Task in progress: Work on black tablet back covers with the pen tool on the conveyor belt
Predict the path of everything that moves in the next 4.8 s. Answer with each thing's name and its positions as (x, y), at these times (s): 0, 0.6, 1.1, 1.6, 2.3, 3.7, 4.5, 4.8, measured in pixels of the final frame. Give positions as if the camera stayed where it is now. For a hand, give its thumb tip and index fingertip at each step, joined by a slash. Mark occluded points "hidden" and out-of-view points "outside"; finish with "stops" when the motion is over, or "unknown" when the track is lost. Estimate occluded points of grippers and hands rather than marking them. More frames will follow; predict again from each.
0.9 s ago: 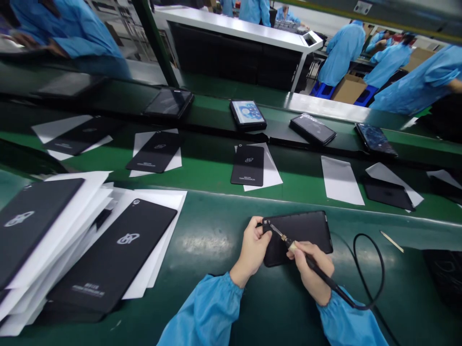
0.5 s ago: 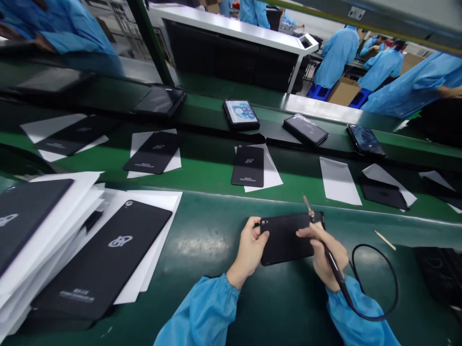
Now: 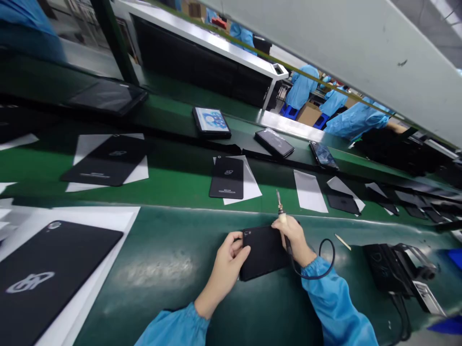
soldering iron pen tool: (284, 229) (269, 188) (234, 195) (306, 191) (320, 237) (281, 255) (284, 241) (287, 245)
black tablet back cover: (266, 251) (329, 204) stops
black tablet back cover: (227, 178) (227, 178) (226, 173) (270, 180) (268, 256) (267, 251) stops
left hand: (252, 246)/(246, 239) (252, 245)/(252, 253) (246, 242)/(246, 249) (239, 238)/(234, 235) (247, 243)/(242, 237) stops
right hand: (280, 228)/(271, 226) (261, 186)/(260, 181) (223, 192)/(229, 187) (302, 180)/(297, 180) (314, 232)/(313, 216) (273, 256)/(269, 252) (272, 242)/(268, 241) (276, 243)/(271, 243)

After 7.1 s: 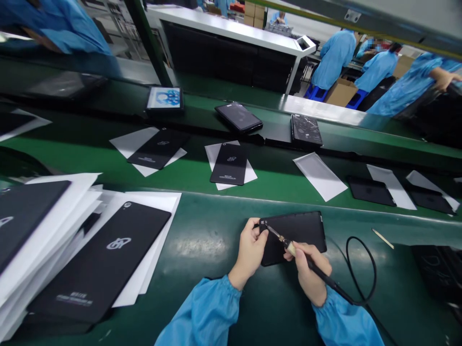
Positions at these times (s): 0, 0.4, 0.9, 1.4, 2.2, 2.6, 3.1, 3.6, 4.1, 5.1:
soldering iron pen tool: (305, 258) (321, 229) (330, 184) (255, 176) (303, 171) (342, 212) (355, 232) (311, 245) (306, 246) (307, 236)
black tablet back cover: (292, 237) (287, 239) (306, 194) (322, 178) stops
black tablet back cover: (230, 164) (230, 164) (230, 164) (231, 165) (267, 155) (287, 226) (295, 238) (291, 237) stops
left hand: (271, 230)/(265, 225) (271, 229)/(266, 225) (278, 236)/(274, 228) (267, 230)/(269, 230) (260, 226)/(261, 225) (259, 221)/(257, 213) (271, 228)/(266, 221) stops
right hand: (298, 251)/(292, 247) (306, 225)/(300, 216) (325, 184)/(316, 180) (244, 180)/(247, 173) (296, 163)/(296, 164) (327, 201)/(330, 203) (348, 228)/(337, 212) (302, 243)/(299, 238) (294, 245)/(291, 241) (295, 236)/(290, 233)

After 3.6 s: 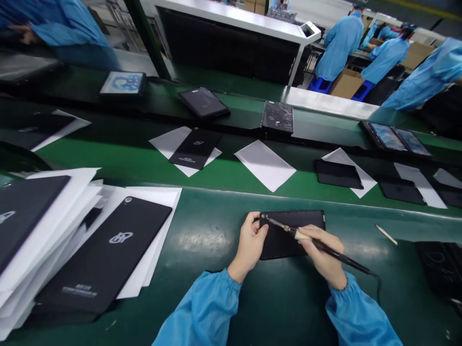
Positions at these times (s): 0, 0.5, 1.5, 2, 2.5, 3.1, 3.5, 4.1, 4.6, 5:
soldering iron pen tool: (312, 241) (308, 241) (308, 232) (311, 234) (306, 235) (308, 244) (303, 247) (321, 227) (330, 180) (277, 170)
black tablet back cover: (292, 234) (292, 233) (291, 234) (292, 235) (292, 235) (293, 235) (292, 233) (287, 233) (308, 187) (321, 180)
left hand: (272, 225)/(266, 218) (272, 224)/(266, 219) (272, 225)/(266, 219) (272, 225)/(266, 219) (272, 225)/(266, 219) (271, 226)/(265, 220) (270, 226)/(265, 219) (271, 225)/(265, 219) (279, 231)/(274, 223) (273, 227)/(273, 225)
right hand: (303, 239)/(300, 234) (295, 240)/(292, 236) (297, 232)/(291, 229) (298, 233)/(294, 230) (294, 236)/(290, 231) (300, 238)/(295, 236) (295, 241)/(291, 240) (306, 225)/(300, 218) (324, 174)/(316, 172) (267, 167)/(267, 162)

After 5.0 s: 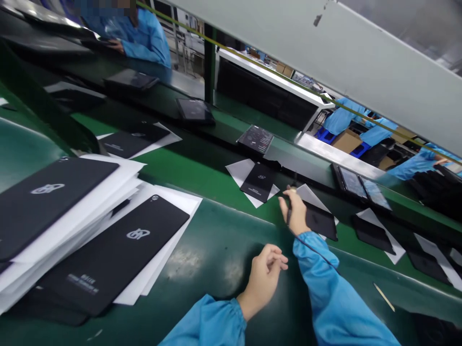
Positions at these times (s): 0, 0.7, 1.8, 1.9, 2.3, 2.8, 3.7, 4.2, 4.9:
soldering iron pen tool: (291, 204) (261, 191) (352, 254) (353, 258) (358, 282) (323, 293) (319, 285) (324, 277) (329, 277)
black tablet back cover: (259, 181) (264, 180) (311, 267) (311, 268) (322, 275) (317, 272) stops
left hand: (282, 259)/(282, 257) (268, 249)/(272, 253) (272, 244)/(273, 241) (276, 247)/(277, 246) (282, 259)/(280, 246) (283, 261)/(278, 251) stops
right hand: (283, 199)/(283, 194) (248, 191)/(253, 188) (340, 246)/(341, 248) (340, 250)/(339, 250) (348, 270)/(349, 253) (312, 287)/(310, 279) (308, 282)/(304, 274) (312, 271)/(307, 268) (318, 270)/(313, 268)

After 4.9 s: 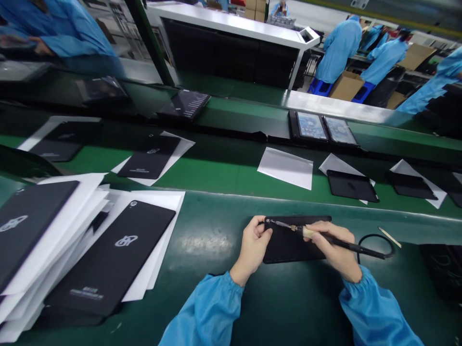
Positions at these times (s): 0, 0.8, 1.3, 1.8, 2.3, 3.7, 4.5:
soldering iron pen tool: (321, 236) (311, 238) (313, 246) (310, 251) (328, 247) (209, 173) (205, 170)
black tablet back cover: (149, 157) (149, 157) (149, 157) (149, 157) (149, 157) (149, 157) (133, 167)
left hand: (276, 230)/(270, 224) (275, 230)/(270, 223) (275, 229)/(269, 223) (274, 229)/(269, 222) (275, 229)/(268, 223) (259, 234)/(261, 231) (248, 226)/(253, 223)
right hand: (310, 232)/(305, 231) (301, 235)/(297, 234) (306, 239)/(299, 237) (301, 242)/(295, 239) (317, 240)/(314, 229) (200, 181)/(198, 175) (200, 181)/(195, 170)

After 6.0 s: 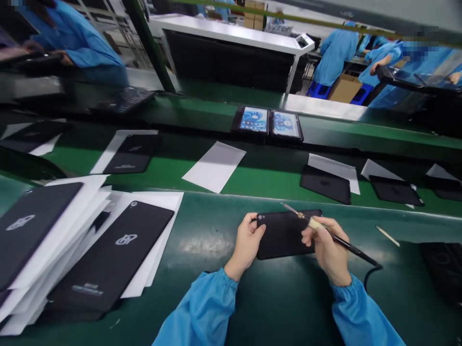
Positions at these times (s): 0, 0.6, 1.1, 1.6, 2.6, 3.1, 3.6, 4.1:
soldering iron pen tool: (328, 234) (303, 244) (302, 241) (306, 236) (307, 233) (301, 232) (306, 243) (303, 243)
right hand: (319, 228)/(314, 220) (294, 242)/(288, 237) (293, 239)/(287, 235) (297, 234)/(291, 231) (297, 230)/(292, 229) (291, 230)/(285, 227) (298, 237)/(292, 233) (294, 237)/(287, 234)

